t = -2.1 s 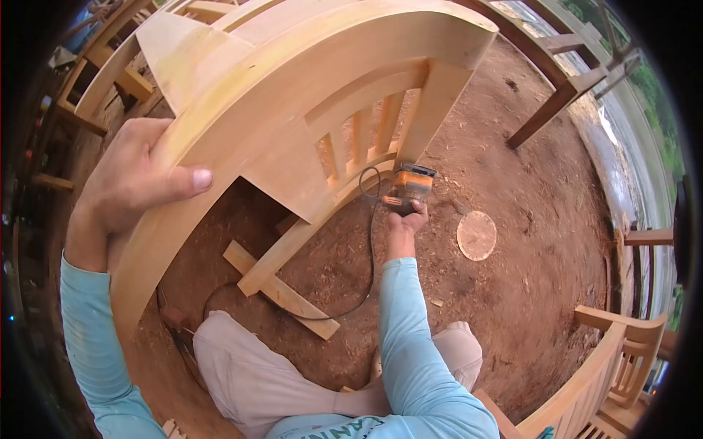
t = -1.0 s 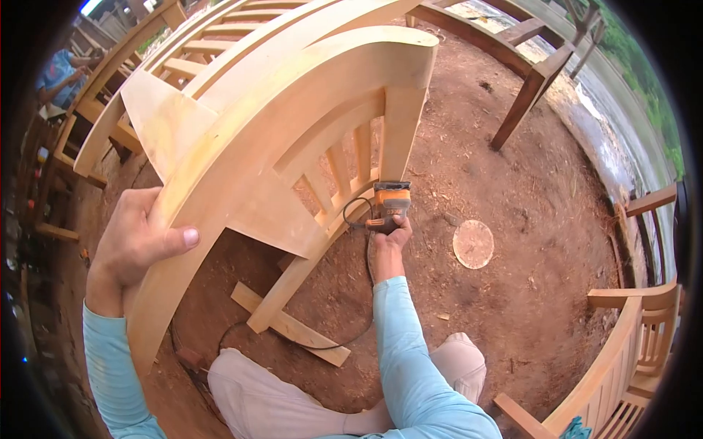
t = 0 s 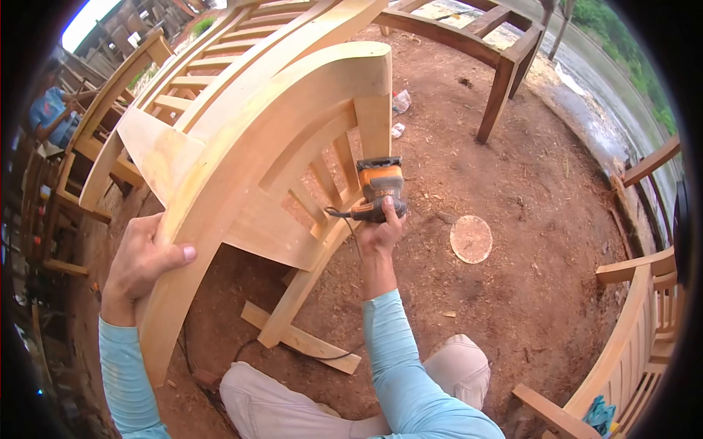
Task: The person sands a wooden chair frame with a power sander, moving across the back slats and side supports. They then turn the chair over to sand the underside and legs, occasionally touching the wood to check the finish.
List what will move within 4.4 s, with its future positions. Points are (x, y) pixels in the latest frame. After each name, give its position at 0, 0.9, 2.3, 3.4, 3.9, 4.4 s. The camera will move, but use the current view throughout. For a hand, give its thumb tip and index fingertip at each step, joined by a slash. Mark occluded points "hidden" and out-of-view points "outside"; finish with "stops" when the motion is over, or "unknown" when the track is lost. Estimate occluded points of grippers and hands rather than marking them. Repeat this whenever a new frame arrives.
right hand: (388, 200)/(392, 194) (383, 201)/(385, 200) (383, 202)/(386, 203) (381, 184)/(396, 194) (387, 194)/(395, 204) (375, 201)/(387, 210)

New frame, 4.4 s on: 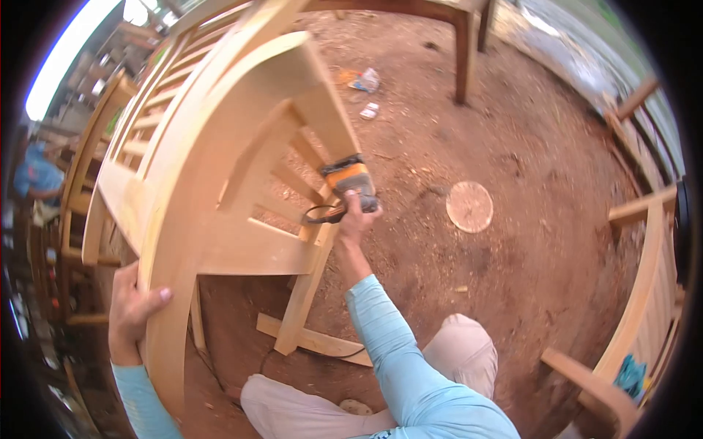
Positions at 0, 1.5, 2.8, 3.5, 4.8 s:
orange and grey power sander: (350, 182) (365, 194) (361, 195) (363, 192) (354, 180)
right hand: (351, 192)/(368, 197) (370, 208)/(382, 205) (364, 210)/(378, 206) (363, 205)/(379, 204) (350, 196)/(370, 196)

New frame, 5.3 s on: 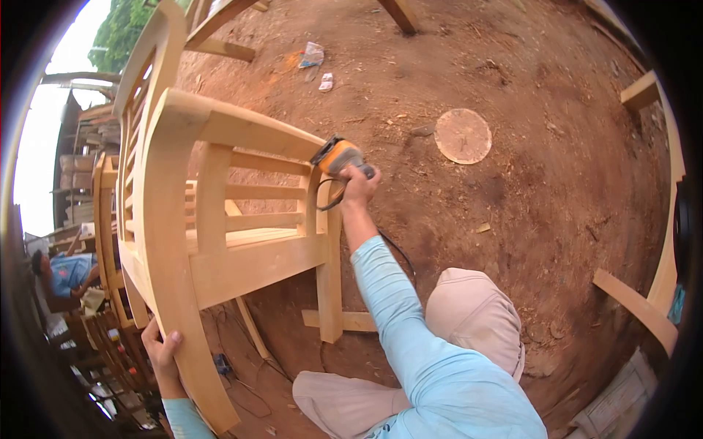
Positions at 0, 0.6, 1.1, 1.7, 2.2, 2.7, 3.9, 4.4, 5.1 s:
orange and grey power sander: (339, 159) (365, 129) (272, 251) (237, 232) (232, 228) (239, 226) (248, 226) (223, 228) (241, 188)
left hand: (175, 335)/(175, 316) (173, 336)/(174, 314) (164, 334)/(172, 318) stops
right hand: (347, 167)/(365, 163) (386, 138)/(395, 132) (283, 255)/(299, 236) (243, 234)/(262, 215) (237, 230)/(270, 210) (243, 225)/(273, 206) (250, 225)/(278, 207) (229, 229)/(261, 206) (249, 188)/(278, 174)

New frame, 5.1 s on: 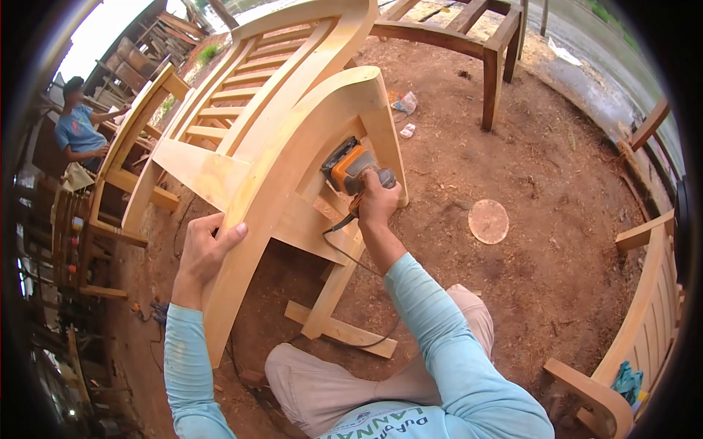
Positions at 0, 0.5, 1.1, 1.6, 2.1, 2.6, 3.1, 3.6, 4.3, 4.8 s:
orange and grey power sander: (354, 168) (337, 186) (359, 157) (358, 151) (340, 178) (351, 164) (356, 158) (340, 180) (333, 193) (343, 180)
right hand: (368, 171)/(382, 176) (351, 185)/(368, 186) (372, 157)/(387, 165) (374, 151)/(390, 159) (353, 178)/(371, 179) (364, 162)/(383, 167) (370, 157)/(388, 164) (354, 178)/(373, 181) (348, 188)/(366, 185) (356, 177)/(375, 177)

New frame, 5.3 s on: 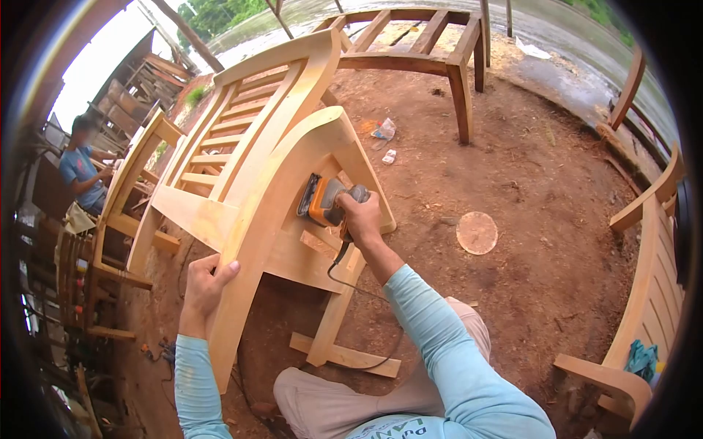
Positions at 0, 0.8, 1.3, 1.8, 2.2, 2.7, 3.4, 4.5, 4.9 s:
orange and grey power sander: (328, 201) (319, 221) (324, 213) (323, 218) (325, 219) (321, 221) (319, 224) (327, 208) (334, 200)
right hand: (340, 196)/(359, 196) (331, 220)/(350, 219) (335, 215)/(355, 215) (335, 220)/(357, 219) (337, 221)/(358, 223) (334, 223)/(355, 224) (332, 227)/(353, 227) (340, 208)/(358, 209) (343, 201)/(364, 205)

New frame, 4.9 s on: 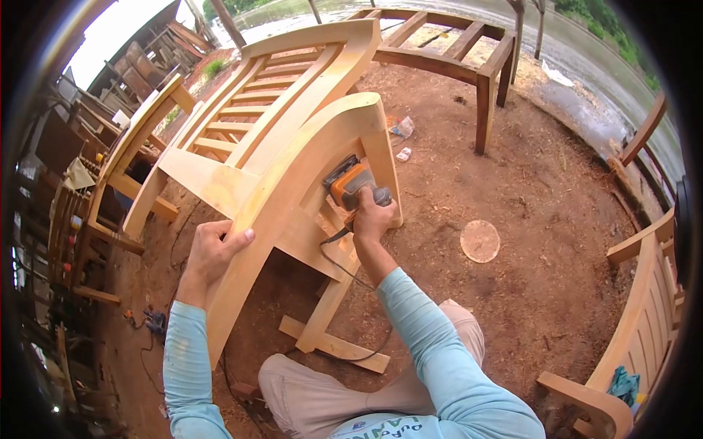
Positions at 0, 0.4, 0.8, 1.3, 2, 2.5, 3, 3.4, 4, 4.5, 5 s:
orange and grey power sander: (354, 184) (349, 208) (359, 194) (364, 196) (359, 196) (364, 202) (359, 199) (359, 198) (369, 211) stops
left hand: (249, 233)/(246, 231) (249, 234)/(245, 236) (250, 235)/(244, 239) (249, 233)/(246, 237) (252, 232)/(245, 239) (250, 233)/(244, 239) (252, 231)/(248, 239) (250, 232)/(243, 242) (255, 264)/(240, 237) (259, 259)/(243, 241) (259, 259)/(243, 243)
right hand: (364, 187)/(383, 194) (363, 209)/(378, 216) (371, 194)/(386, 199) (375, 194)/(389, 203) (371, 195)/(387, 201) (375, 201)/(389, 208) (371, 200)/(386, 205) (373, 200)/(384, 208) (381, 210)/(387, 219) (383, 215)/(393, 217) (380, 216)/(390, 218)

